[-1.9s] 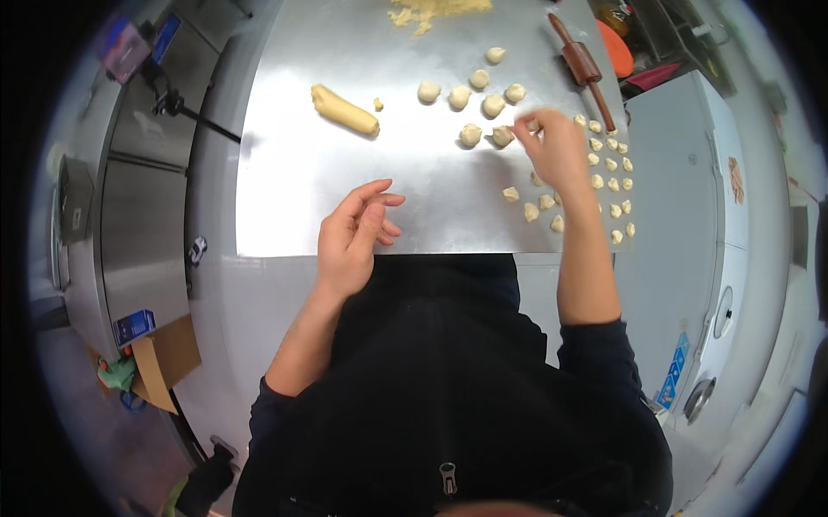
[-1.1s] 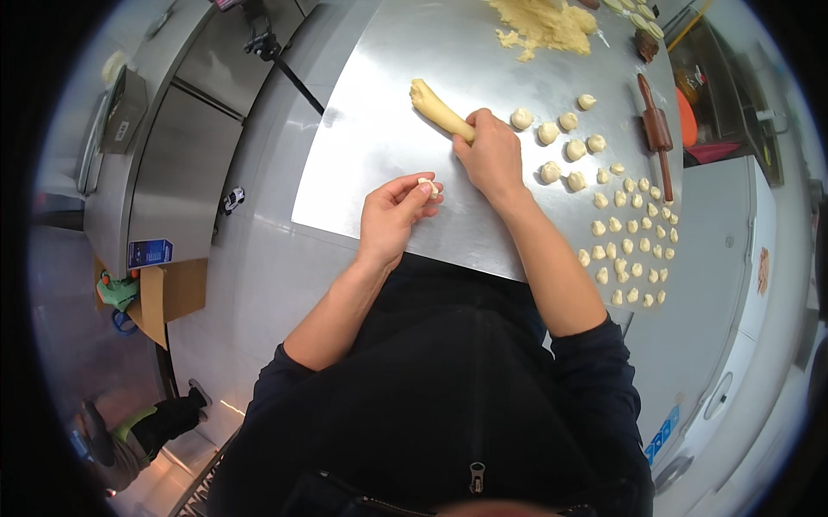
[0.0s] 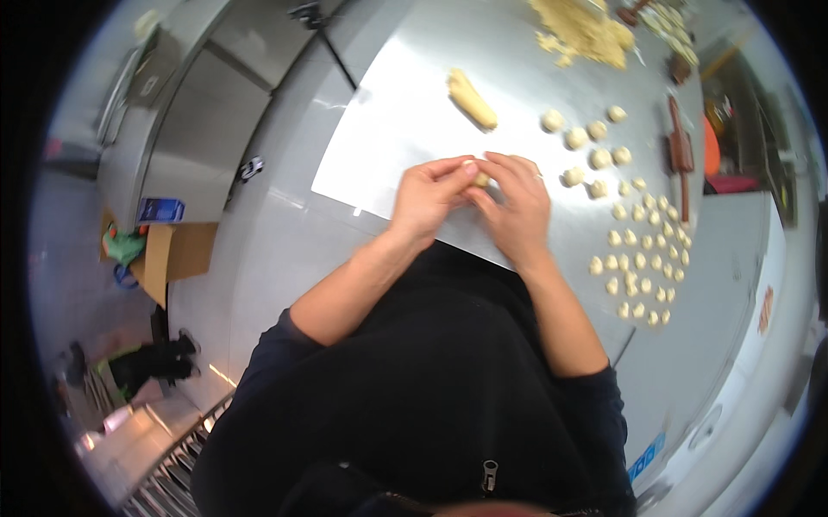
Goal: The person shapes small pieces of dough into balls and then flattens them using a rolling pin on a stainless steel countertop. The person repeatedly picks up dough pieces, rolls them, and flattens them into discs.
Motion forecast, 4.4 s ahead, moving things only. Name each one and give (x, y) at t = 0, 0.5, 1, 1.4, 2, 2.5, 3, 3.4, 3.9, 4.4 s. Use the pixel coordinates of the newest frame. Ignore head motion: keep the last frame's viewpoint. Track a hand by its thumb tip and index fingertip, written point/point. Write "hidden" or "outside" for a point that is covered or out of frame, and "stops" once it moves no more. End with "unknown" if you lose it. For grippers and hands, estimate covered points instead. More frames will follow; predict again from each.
pale dough piece: (476, 174) (492, 175) (489, 189) (501, 187) (520, 192) (562, 207) (594, 219) stops
pale dough piece: (620, 212) (620, 212) (620, 212) (620, 212) (620, 212) (620, 212) (622, 216) (458, 173) (455, 176) (470, 184)
left hand: (468, 163)/(480, 166) (489, 169)/(494, 161) (486, 182)/(487, 169) (500, 180)/(502, 169) (510, 195)/(514, 181) (518, 209)/(521, 167) (502, 195)/(513, 202) (464, 169)/(465, 162) (462, 180)/(464, 166) (477, 182)/(478, 174)
right hand: (474, 184)/(484, 160) (534, 171)/(539, 159) (495, 181)/(487, 174) (511, 183)/(505, 175) (520, 201)/(517, 189) (519, 232)/(531, 212) (623, 215)/(630, 211) (495, 146)/(518, 122) (505, 190)/(497, 170) (516, 185)/(526, 164)

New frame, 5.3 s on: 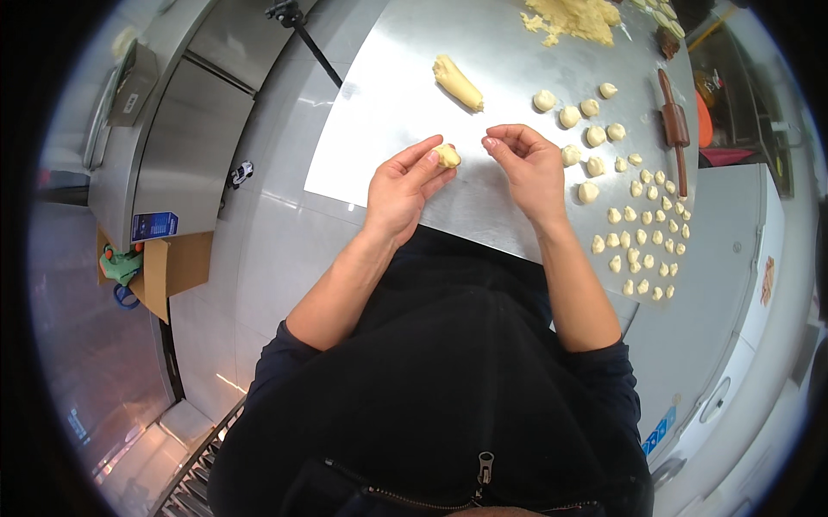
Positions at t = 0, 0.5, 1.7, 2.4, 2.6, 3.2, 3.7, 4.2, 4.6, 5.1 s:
pale dough piece: (445, 156) (442, 154) (482, 161) (454, 166) (447, 167) (438, 136) (473, 140) (497, 155) (492, 162) (551, 167)
left hand: (432, 150)/(440, 138) (434, 152)/(439, 141) (476, 153)/(479, 142) (451, 170)/(450, 152) (448, 174)/(447, 153) (429, 136)/(431, 122) (466, 145)/(466, 128) (485, 162)/(486, 152) (493, 163)/(490, 150) (486, 169)/(485, 147)
right hand: (486, 146)/(483, 138) (482, 109)/(490, 96) (492, 157)/(489, 153) (484, 1)/outside outside (448, 135)/(445, 96) (477, 145)/(476, 134) (511, 159)/(505, 139) (501, 180)/(502, 152) (505, 183)/(507, 173)

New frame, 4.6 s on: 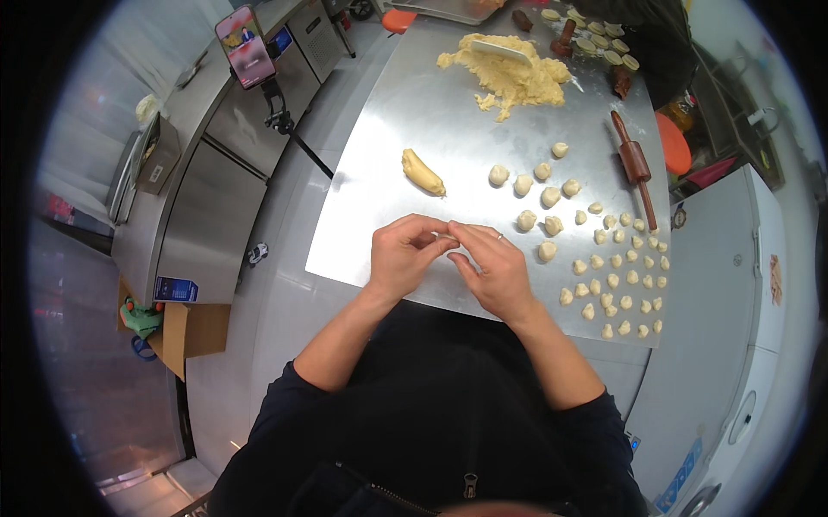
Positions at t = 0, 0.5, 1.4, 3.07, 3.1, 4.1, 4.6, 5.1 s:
pale dough piece: (446, 238) (504, 234) (581, 229) stops
pale dough piece: (581, 217) (581, 217) (504, 224) (458, 241) (458, 241) (476, 242) (584, 187) (603, 183)
pale dough piece: (595, 207) (595, 207) (595, 207) (595, 207) (595, 207) (595, 207) (550, 214) (494, 224)
left hand: (451, 238)/(448, 228) (446, 245)/(444, 226) (462, 250)/(470, 245) (452, 237)/(455, 223) (452, 238)/(455, 224) (461, 252)/(463, 243) (417, 212)/(446, 205) (461, 244)/(467, 238)
right hand: (456, 252)/(451, 228) (456, 254)/(456, 245) (504, 215)/(504, 209) (463, 236)/(459, 228) (463, 235)/(459, 230) (478, 241)/(477, 225) (586, 191)/(594, 182) (502, 216)/(502, 210)

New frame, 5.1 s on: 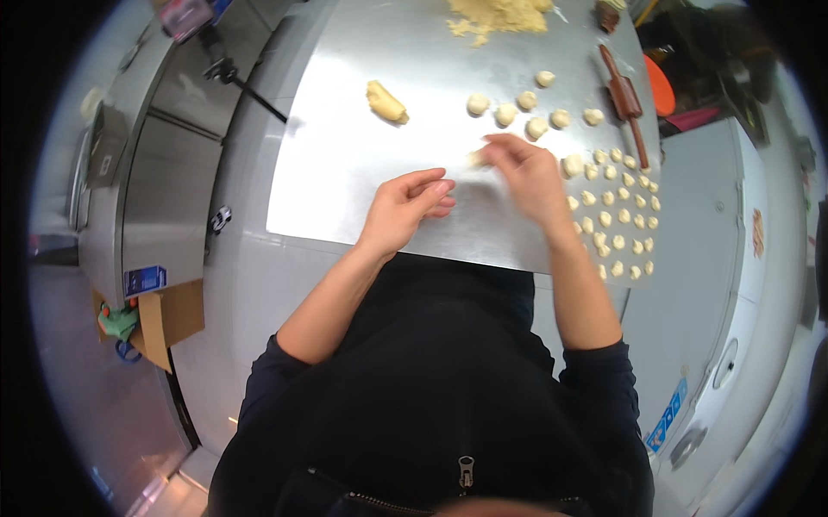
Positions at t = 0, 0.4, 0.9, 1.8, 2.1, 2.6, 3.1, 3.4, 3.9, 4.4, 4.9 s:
wooden rolling pin: (624, 98) (624, 98) (624, 98) (624, 98) (624, 98) (624, 98) (624, 98) (622, 94) (669, 92) (484, 154) (423, 236)
pale dough piece: (477, 158) (385, 165) (396, 170) (433, 171) (439, 169) (447, 171) (423, 174) (410, 168) (434, 194) (443, 196) (431, 201)
left hand: (440, 182)/(445, 175) (378, 160)/(382, 153) (396, 168)/(398, 160) (427, 173)/(424, 155) (431, 169)/(432, 152) (437, 177)/(440, 163) (430, 178)/(427, 145) (415, 170)/(411, 150) (436, 223)/(429, 162) (451, 263)/(442, 182) (417, 270)/(392, 198)
right hand: (486, 149)/(485, 142) (394, 115)/(405, 98) (453, 163)/(450, 147) (439, 163)/(436, 156) (441, 167)/(442, 150) (447, 177)/(444, 166) (460, 199)/(439, 158) (627, 99)/(647, 112) (691, 117)/(650, 110) (532, 139)/(496, 177) (420, 257)/(415, 212)

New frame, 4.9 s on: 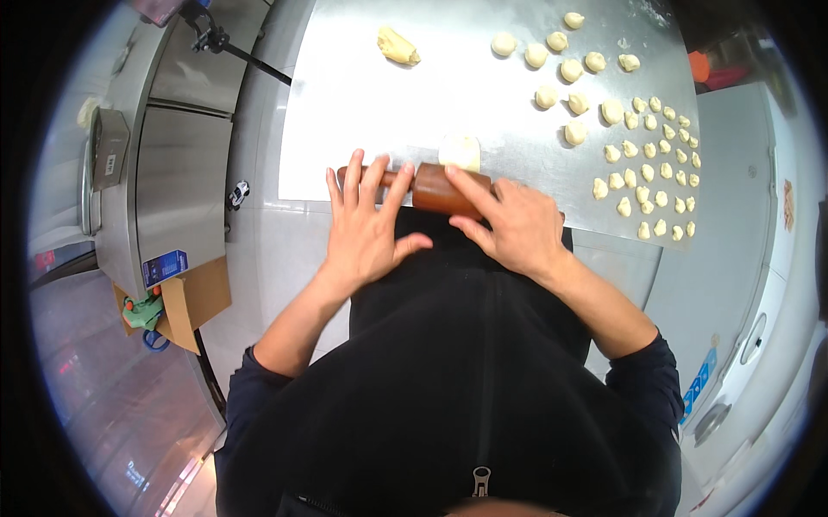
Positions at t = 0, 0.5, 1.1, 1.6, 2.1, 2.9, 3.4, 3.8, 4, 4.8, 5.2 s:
wooden rolling pin: (452, 190) (520, 53) (471, 82) (431, 73) (511, 42) (451, 141) (639, 107) (564, 116) (486, 86) (536, 59) (481, 85)
pale dough piece: (459, 151) (462, 168) (450, 126) (450, 126) (448, 141) (440, 168) (596, 3) outside stops
pale dough ball: (502, 44) (502, 44) (502, 44) (502, 44) (502, 44) (502, 44) (502, 44) (463, 91) (464, 132) (455, 161) (444, 138)
left hand: (447, 229)/(414, 150) (482, 141)/(455, 109) (452, 150)/(423, 92) (421, 111)/(389, 56) (484, 87)/(458, 55) (428, 179)/(395, 120) (500, 33)/(502, 6) (470, 107)/(461, 84) (445, 97)/(408, 45) (499, 105)/(467, 54) (443, 160)/(416, 100)
right hand: (449, 214)/(442, 164) (570, 55)/(523, 77) (504, 79)/(491, 80) (454, 51)/(463, 64) (560, 39)/(514, 63) (464, 163)/(471, 116) (655, 133)/(645, 110) (579, 133)/(576, 119) (510, 89)/(508, 79) (578, 69)/(534, 83) (514, 88)/(501, 88)

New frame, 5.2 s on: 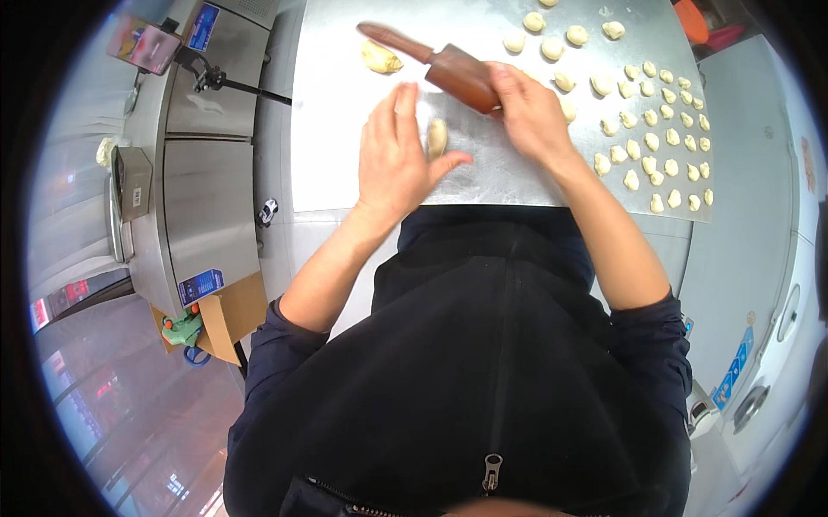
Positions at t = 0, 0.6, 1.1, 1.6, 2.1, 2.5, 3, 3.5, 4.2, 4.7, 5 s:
wooden rolling pin: (464, 79) (463, 42) (496, 74) (438, 139) (627, 76) (535, 86) (462, 77) (524, 57) (433, 131) (507, 50) (496, 78)
pale dough ball: (437, 136) (441, 131) (438, 146) (433, 165) outside outside hidden hidden hidden hidden hidden
pale dough ball: (528, 81) (528, 81) (528, 81) (528, 81) (528, 81) (528, 81) (528, 81) (528, 81) (528, 81) (453, 161) hidden
left hand: (441, 157)/(404, 104) (436, 108)/(422, 75) (436, 203)/(455, 174) (415, 172)/(377, 118) (509, 54)/(498, 24) (470, 108)/(457, 75) (442, 82)/(412, 37) (506, 141)/(486, 85) (427, 170)/(399, 111) (501, 101)/(458, 58) (433, 191)/(447, 179)
right hand: (494, 77)/(487, 79) (501, 37)/(481, 57) (535, 67)/(506, 88) (454, 162)/(459, 118) (646, 99)/(641, 78) (557, 94)/(560, 79) (481, 60)/(483, 70) (574, 60)/(532, 78) (444, 134)/(449, 114) (555, 49)/(519, 76) (538, 73)/(511, 92)

